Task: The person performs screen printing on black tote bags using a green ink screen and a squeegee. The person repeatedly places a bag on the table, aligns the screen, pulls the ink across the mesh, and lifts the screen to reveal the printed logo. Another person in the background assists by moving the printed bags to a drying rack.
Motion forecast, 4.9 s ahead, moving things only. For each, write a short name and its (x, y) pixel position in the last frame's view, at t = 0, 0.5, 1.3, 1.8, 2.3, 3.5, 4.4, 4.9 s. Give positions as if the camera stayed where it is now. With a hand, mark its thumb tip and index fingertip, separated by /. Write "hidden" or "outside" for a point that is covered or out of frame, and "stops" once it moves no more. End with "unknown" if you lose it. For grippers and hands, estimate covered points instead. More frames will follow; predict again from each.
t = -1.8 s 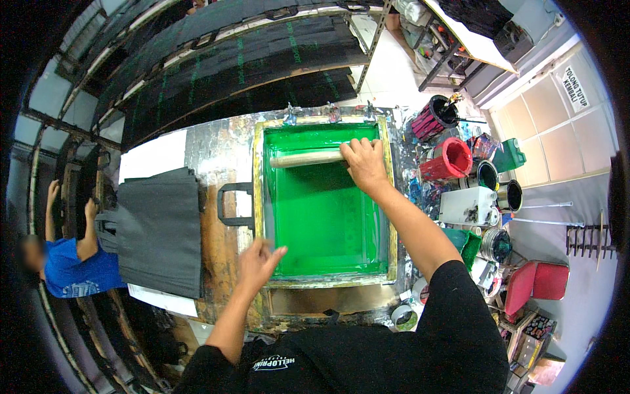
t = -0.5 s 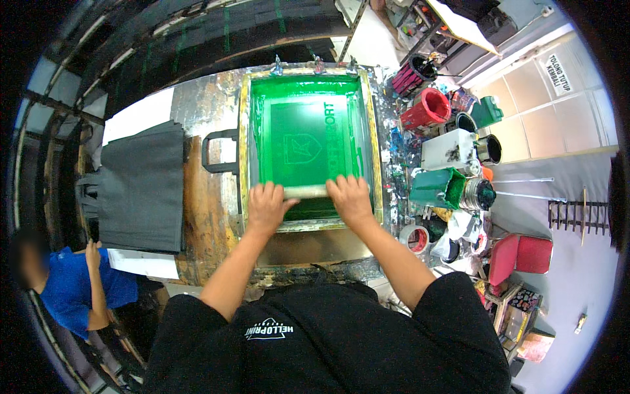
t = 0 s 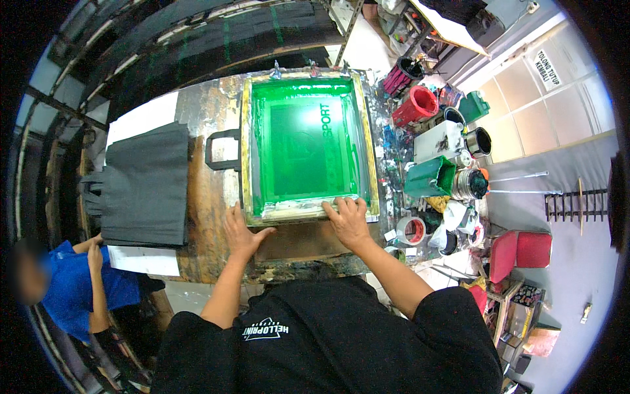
wooden squeegee: (310, 208) (308, 204) (295, 67) (294, 58) (291, 62) stops
wood-framed screen with green ink: (308, 146) (306, 145) (314, 102) (312, 91) (308, 88) (317, 91) stops
black tote bag: (299, 148) (299, 148) (308, 159) (309, 150) (175, 204) hidden hidden hidden
left hand: (271, 228)/(239, 203) (263, 229)/(233, 202) (261, 202)/(235, 191) (245, 159)/(243, 164) (134, 198)/(137, 198) (254, 219)/(247, 217) (193, 202)/(180, 202) (178, 194)/(176, 198)
right hand: (334, 217)/(326, 203) (334, 211)/(331, 191) (316, 65)/(351, 59) (317, 53)/(351, 51) (325, 61)/(357, 58) (329, 63)/(359, 61) (319, 61)/(354, 59) (322, 60)/(352, 54)

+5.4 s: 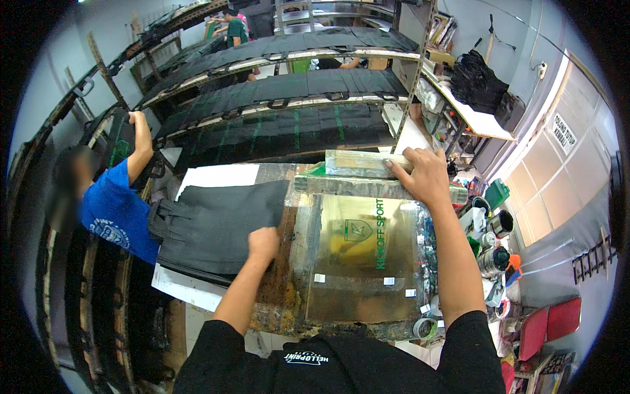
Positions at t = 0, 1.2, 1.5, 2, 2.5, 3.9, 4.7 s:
wooden squeegee: (370, 164) (368, 161) (368, 162) (366, 161) (371, 160) (359, 258) (357, 184)
wood-framed screen with green ink: (378, 185) (374, 186) (376, 186) (374, 186) (377, 182) (362, 232) (358, 242)
black tote bag: (224, 227) (341, 234) (360, 235) (362, 237) (362, 235) (357, 238) (357, 238)
left hand: (272, 235)/(271, 239) (355, 296)/(348, 263) (374, 297)/(369, 262) (378, 305)/(374, 270) (379, 302)/(371, 268) (293, 273)/(313, 279) (308, 283)/(310, 311)
right hand: (389, 164)/(407, 161) (385, 161)/(406, 157) (386, 161)/(406, 158) (386, 160)/(405, 156) (391, 159)/(410, 159) (382, 267)/(381, 248) (374, 192)/(372, 173)

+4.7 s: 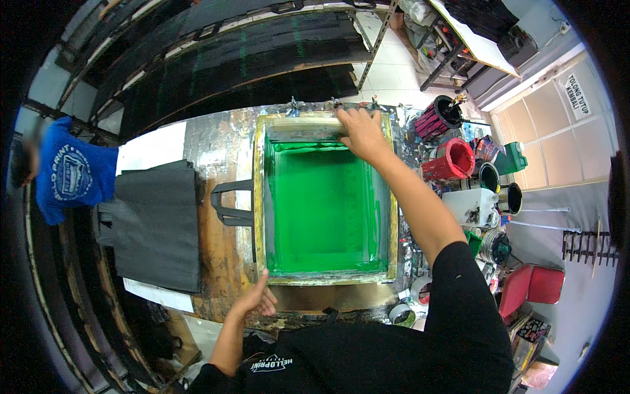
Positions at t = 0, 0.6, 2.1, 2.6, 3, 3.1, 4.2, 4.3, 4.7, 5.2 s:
wooden squeegee: (317, 131) (319, 132) (325, 256) (328, 217) (305, 155) (308, 152) (311, 161) (313, 162) (319, 164) (310, 166)
wood-framed screen with green ink: (326, 199) (327, 200) (327, 195) (318, 204) (329, 196) (332, 194) (337, 193) (337, 194) (342, 193) (334, 198)
black tote bag: (315, 202) (315, 202) (315, 202) (315, 202) (315, 202) (326, 201) (176, 343) (166, 309) hidden hidden
left hand: (265, 271)/(274, 297) (307, 136)/(287, 130) (283, 272)/(260, 249) (259, 259)/(233, 232) (262, 229)/(231, 212) (272, 240)/(242, 228) (133, 272)/(133, 265) (127, 274)/(128, 267) (184, 276)/(179, 271) (250, 252)/(240, 245)
right hand: (343, 140)/(340, 115) (344, 137)/(339, 126) (339, 269)/(349, 253) (354, 231)/(384, 210) (352, 161)/(401, 145) (349, 155)/(400, 139) (350, 166)/(397, 152) (350, 168)/(394, 153) (355, 170)/(400, 159) (347, 172)/(392, 159)

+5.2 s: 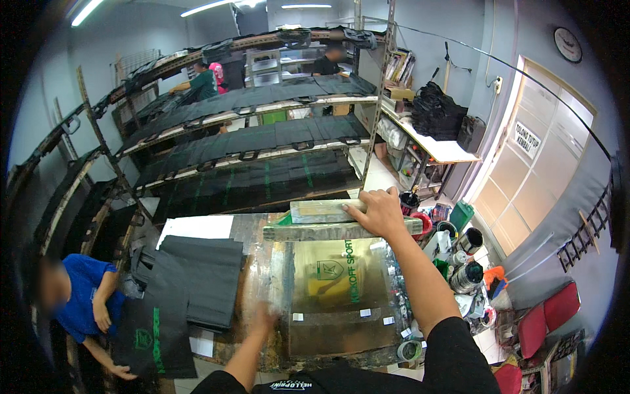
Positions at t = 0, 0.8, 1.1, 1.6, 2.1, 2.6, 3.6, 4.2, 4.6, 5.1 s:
wooden squeegee: (331, 211) (331, 210) (331, 209) (334, 209) (333, 207) (332, 201) (332, 198) (340, 282) (341, 289) (335, 276)
wood-framed screen with green ink: (342, 229) (342, 227) (342, 228) (345, 228) (345, 225) (343, 224) (343, 221) (337, 261) (337, 266) (336, 268)
black tote bag: (197, 278) (197, 277) (203, 270) (305, 274) (306, 275) (320, 269) (337, 274) (331, 271) stops
left hand: (278, 310)/(270, 305) (233, 296)/(224, 296) (230, 281)/(229, 283) (362, 285)/(350, 281) (322, 328)/(320, 304) (345, 329)/(337, 299) (365, 338)/(356, 309) (278, 301)/(299, 303) (280, 310)/(301, 315) (282, 316)/(301, 324)
right hand: (345, 208)/(365, 207) (346, 205)/(365, 205) (347, 204)/(366, 205) (351, 204)/(370, 205) (348, 202)/(368, 202) (347, 196)/(367, 196) (349, 197)/(370, 197) (363, 286)/(362, 269) (363, 297)/(362, 277) (355, 282)/(352, 265)

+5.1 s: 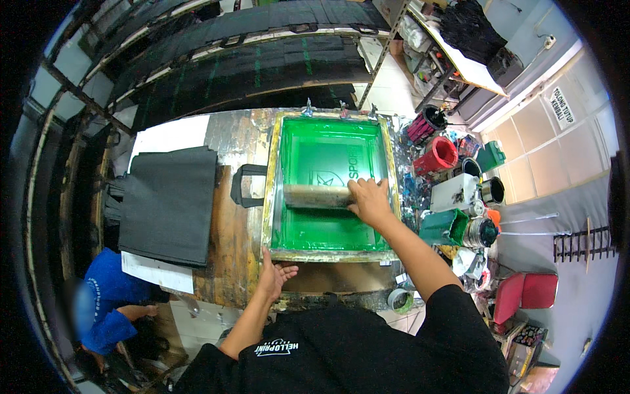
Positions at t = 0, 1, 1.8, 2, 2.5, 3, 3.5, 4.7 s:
wooden squeegee: (328, 197) (329, 126) (327, 131) (325, 161) (327, 240) (326, 246) (326, 244) (332, 105)
wood-framed screen with green ink: (330, 185) (331, 187) (331, 187) (331, 187) (331, 187) (331, 187) (330, 188) (345, 136)
left hand: (261, 247)/(284, 251) (279, 224)/(277, 238) (316, 134)/(301, 128) (314, 166)/(298, 159) (315, 249)/(299, 241) (288, 263)/(261, 235) (285, 263)/(262, 234) (281, 233)/(263, 221)
right hand: (351, 208)/(351, 186) (353, 138)/(351, 117) (348, 142)/(344, 124) (350, 167)/(345, 155) (352, 244)/(349, 237) (348, 257)/(343, 244) (351, 254)/(346, 240) (355, 105)/(387, 107)

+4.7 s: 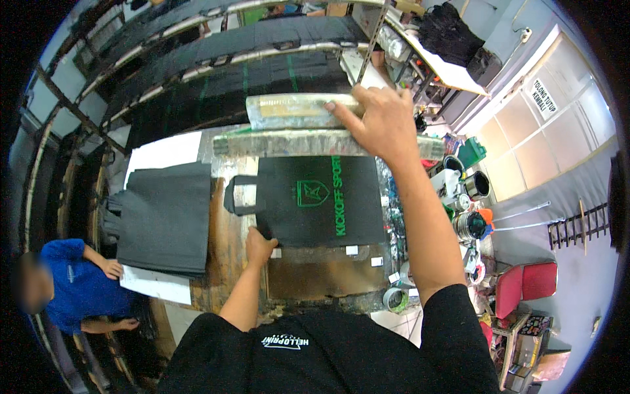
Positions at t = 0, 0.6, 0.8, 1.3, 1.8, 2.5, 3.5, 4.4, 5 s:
wood-framed screen with green ink: (327, 143) (327, 139) (325, 140) (337, 132) (338, 135) (332, 135) (331, 134) (325, 138) (325, 142)
black tote bag: (319, 200) (288, 201) (239, 213) (166, 240) (129, 297) (129, 297) hidden hidden hidden
black tote bag: (164, 219) (164, 219) (164, 219) (164, 219) (164, 219) (164, 219) (159, 221) (254, 218) (314, 197)
left hand: (274, 242)/(256, 232) (222, 211)/(213, 198) (178, 238)/(169, 226) (153, 295)/(149, 308) (264, 284)/(256, 280) (217, 245)/(195, 240) (195, 230)/(190, 231) (303, 243)/(288, 222) (342, 231)/(340, 208)
right hand: (329, 109)/(360, 109) (329, 112)/(356, 112) (333, 118)/(360, 115) (338, 119)/(363, 117) (343, 118)/(368, 120) (344, 114)/(368, 115) (344, 110)/(369, 111) (330, 102)/(359, 104) (328, 104)/(356, 98)

